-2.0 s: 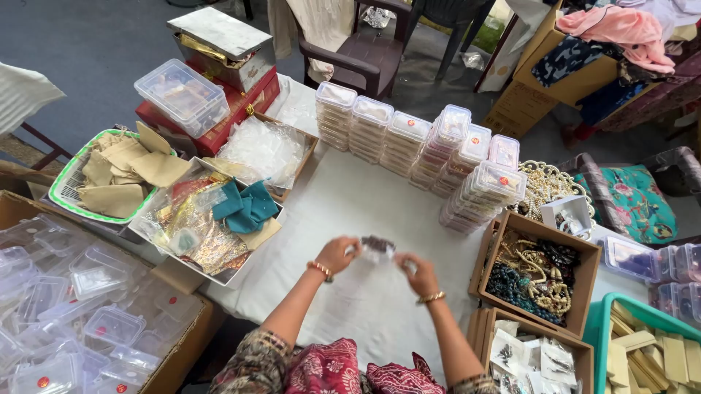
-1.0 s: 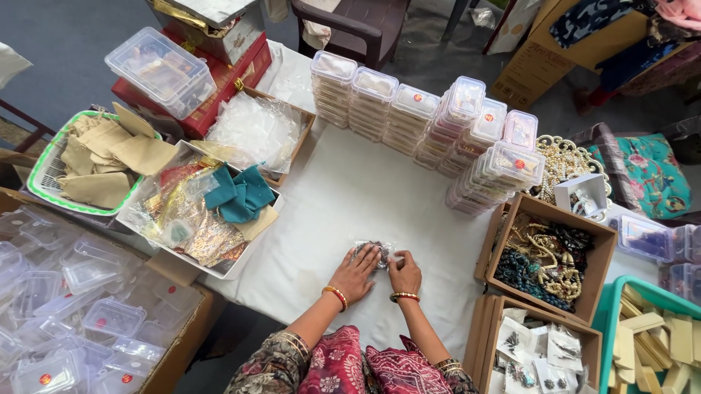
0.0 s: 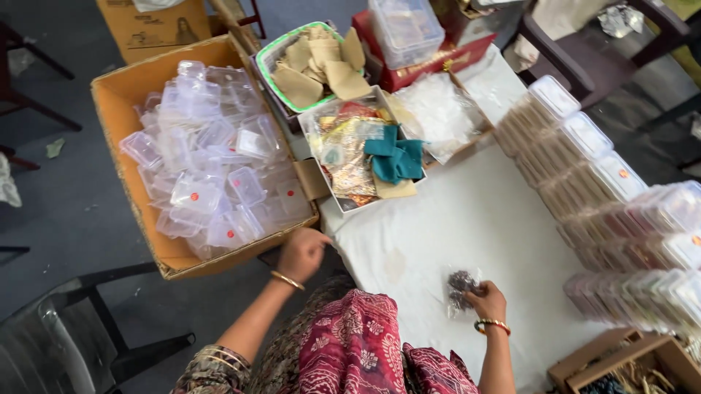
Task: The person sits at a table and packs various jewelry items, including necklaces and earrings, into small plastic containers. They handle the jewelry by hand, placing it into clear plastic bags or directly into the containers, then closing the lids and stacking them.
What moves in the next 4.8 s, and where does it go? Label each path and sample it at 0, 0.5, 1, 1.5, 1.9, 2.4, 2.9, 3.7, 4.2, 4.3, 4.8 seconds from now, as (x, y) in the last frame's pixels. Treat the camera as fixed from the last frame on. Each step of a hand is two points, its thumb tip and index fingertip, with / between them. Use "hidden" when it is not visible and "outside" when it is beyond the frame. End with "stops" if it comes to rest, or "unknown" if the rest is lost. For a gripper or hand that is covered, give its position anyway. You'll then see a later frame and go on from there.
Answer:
clear bag of dark beaded jewelry: (461, 289) (467, 292) (466, 289) (465, 286) (463, 284) (464, 285) (461, 287) (483, 316) (494, 343) (493, 331) (489, 324)
small clear plastic container with lilac lid: hidden hidden hidden hidden hidden hidden (279, 196) (433, 236) (454, 305) (448, 301) (441, 286)
clear plastic container with red sticker: (196, 194) (212, 207) (231, 183) (222, 194) (222, 194) (222, 194) hidden hidden hidden hidden hidden
left hand: (319, 242)/(327, 241) (193, 224)/(183, 222) (196, 200)/(170, 199) (214, 216)/(198, 221) (288, 208)/(296, 202) (290, 208)/(303, 199) (276, 216)/(288, 186) (418, 266)/(439, 209) (432, 319)/(460, 321) (430, 316)/(458, 318) (427, 299)/(447, 303)
right hand: (463, 292)/(476, 286) (467, 292)/(475, 291) (466, 289)/(475, 287) (466, 287)/(475, 285) (464, 286)/(473, 284) (464, 287)/(473, 285) (461, 291)/(469, 288) (482, 322)/(490, 318) (491, 349)/(503, 350) (489, 338)/(504, 335) (484, 327)/(501, 330)

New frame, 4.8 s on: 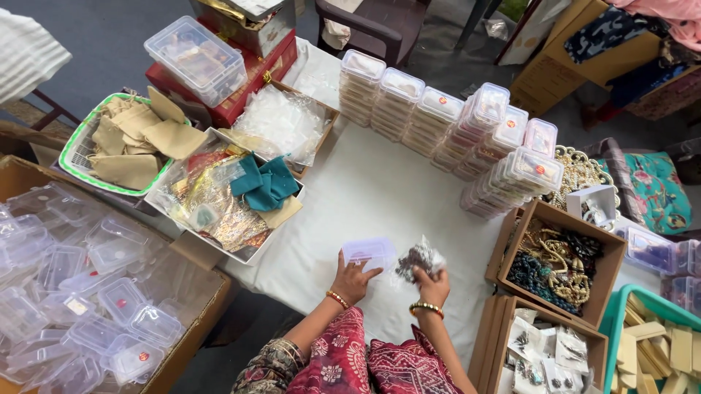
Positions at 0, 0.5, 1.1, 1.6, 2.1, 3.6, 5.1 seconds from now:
clear bag of dark beaded jewelry: (419, 262) (376, 259) (373, 264) (371, 263) (368, 262) (360, 261) (377, 265)
small clear plastic container with lilac lid: (368, 256) (374, 254) (370, 256) (369, 254) (369, 251) (372, 251) (381, 251)
left hand: (363, 274)/(380, 267) (353, 271)/(364, 245) (363, 271)/(370, 265) (360, 264)/(365, 259) (355, 252)/(364, 246) (348, 272)/(350, 249) (368, 247)/(364, 247)
right hand: (417, 267)/(430, 260) (376, 264)/(384, 262) (384, 288)/(380, 269) (385, 280)/(381, 256) (379, 257)/(384, 241) (368, 268)/(366, 252) (389, 263)/(379, 245)

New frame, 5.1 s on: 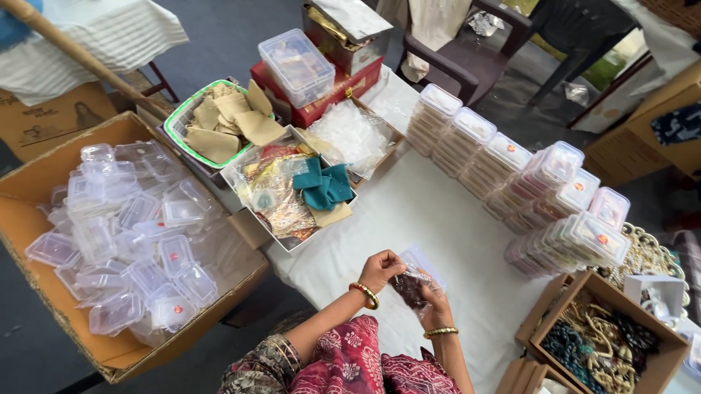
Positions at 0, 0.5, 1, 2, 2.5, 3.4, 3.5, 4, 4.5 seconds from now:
clear bag of dark beaded jewelry: (411, 287) (398, 284) (441, 264) (432, 309) (426, 317) (397, 302) (399, 299) (406, 284) (400, 280)
small clear plastic container with lilac lid: (419, 274) (417, 265) (457, 250) (461, 244) stops
gold patterned pouch: (285, 201) (280, 193) (295, 193) (400, 245) (395, 248) (390, 247) (391, 248) (411, 248) (413, 244)
left hand: (405, 267)/(402, 266) (289, 216)/(292, 198) (327, 182)/(319, 184) (391, 274)/(396, 272) (392, 279)/(397, 276) (399, 272)/(397, 270) (398, 272)/(399, 271) (402, 284)/(406, 273) (385, 270)/(393, 253)
right hand: (424, 287)/(417, 268) (405, 286)/(401, 272) (441, 264)/(446, 256) (435, 312)/(436, 306) (432, 321)/(436, 317) (399, 297)/(400, 294) (405, 292)/(403, 289) (407, 285)/(410, 278) (407, 284)/(411, 276)

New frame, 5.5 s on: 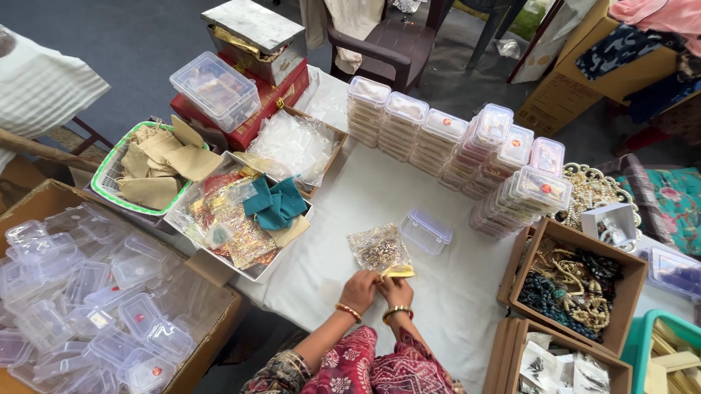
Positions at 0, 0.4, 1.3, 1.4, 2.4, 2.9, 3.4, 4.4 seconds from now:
small clear plastic container with lilac lid: (426, 232) (426, 232) (426, 232) (426, 232) (426, 232) (426, 232) (426, 232) (442, 220)
gold patterned pouch: (381, 251) (382, 258) (386, 265) (377, 286) (379, 291) (378, 286) (392, 287) (435, 228)
left hand: (375, 282)/(376, 279) (363, 293)/(374, 272) (357, 256)/(364, 255) (354, 278)/(358, 276) (364, 285)/(369, 269) (353, 286)/(357, 281) (379, 280)/(369, 272) (413, 221)/(418, 217)
right hand: (386, 276)/(388, 273) (421, 281)/(410, 256) (408, 264)/(405, 269) (397, 286)/(395, 290) (389, 295)/(394, 285) (405, 292)/(406, 288) (401, 290)/(405, 282) (437, 249)/(442, 241)

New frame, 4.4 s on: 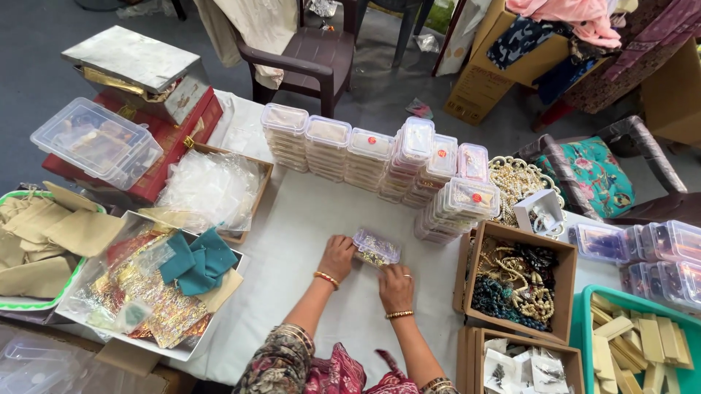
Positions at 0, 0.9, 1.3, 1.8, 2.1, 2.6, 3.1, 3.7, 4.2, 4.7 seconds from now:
small clear plastic container with lilac lid: (376, 248) (361, 268) (360, 272) (357, 275) (357, 275) (355, 272) (334, 236) (297, 185) stops
gold patterned pouch: (373, 254) (361, 270) (359, 274) (357, 275) (357, 276) (355, 273) (333, 236) (296, 185) (288, 186) (294, 186)
left hand: (350, 250)/(354, 245) (330, 293)/(341, 281) (330, 296)/(348, 272) (338, 288)/(344, 282) (337, 291)/(344, 284) (340, 289)/(340, 272) (309, 267)/(294, 244) (296, 305)/(292, 265) (294, 305)/(289, 267) (297, 314)/(297, 283)
right hand: (379, 275)/(382, 266) (381, 304)/(373, 277) (384, 309)/(373, 276) (367, 296)/(370, 283) (369, 295)/(370, 284) (370, 292)/(382, 275) (351, 246)/(360, 245) (310, 202)/(319, 199) (307, 201)/(323, 191) (316, 315)/(311, 304)

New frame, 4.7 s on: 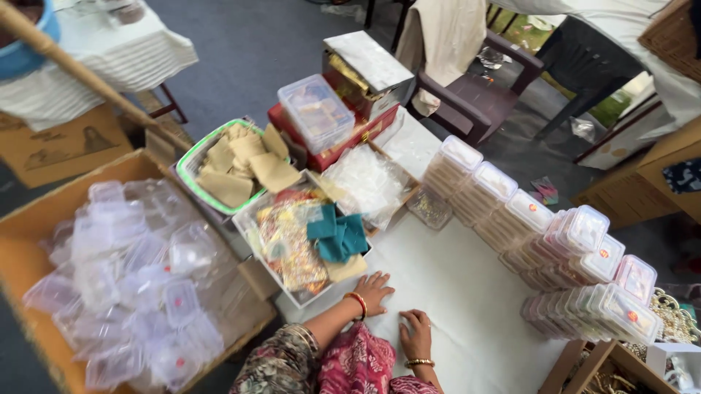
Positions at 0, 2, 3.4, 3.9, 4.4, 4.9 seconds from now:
gold patterned pouch: (299, 254) (294, 246) (386, 312) (382, 303) stops
left hand: (383, 312)/(394, 285) (273, 262)/(277, 256) (384, 277)/(392, 272) (372, 361)/(367, 358) (381, 217)/(386, 207) (378, 167)/(376, 169)
right hand: (402, 323)/(403, 310) outside/(426, 378) (385, 393)/(381, 368) (413, 369)/(421, 345) outside/(447, 366) outside/(447, 368)

